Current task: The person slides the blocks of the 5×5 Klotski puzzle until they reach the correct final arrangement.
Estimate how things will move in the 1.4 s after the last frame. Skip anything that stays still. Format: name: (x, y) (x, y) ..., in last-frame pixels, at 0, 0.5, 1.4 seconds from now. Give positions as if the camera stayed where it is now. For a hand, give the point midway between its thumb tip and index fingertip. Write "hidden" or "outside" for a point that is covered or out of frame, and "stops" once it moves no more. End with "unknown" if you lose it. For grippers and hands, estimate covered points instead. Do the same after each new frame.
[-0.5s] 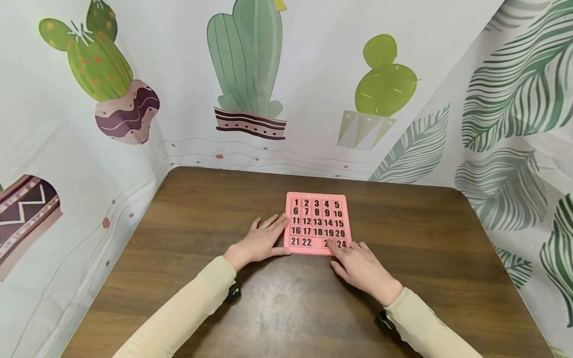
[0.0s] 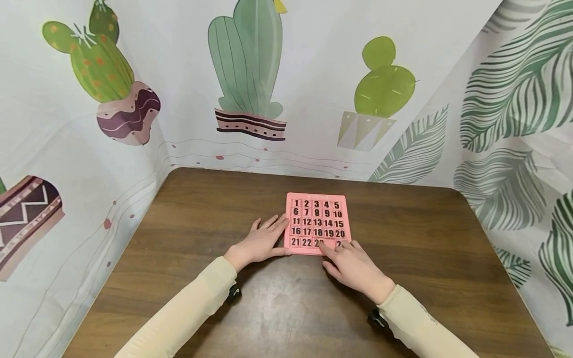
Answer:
pink number 24 tile: (341, 245) (341, 245) (329, 243)
right hand: (323, 255) (346, 255) (334, 256)

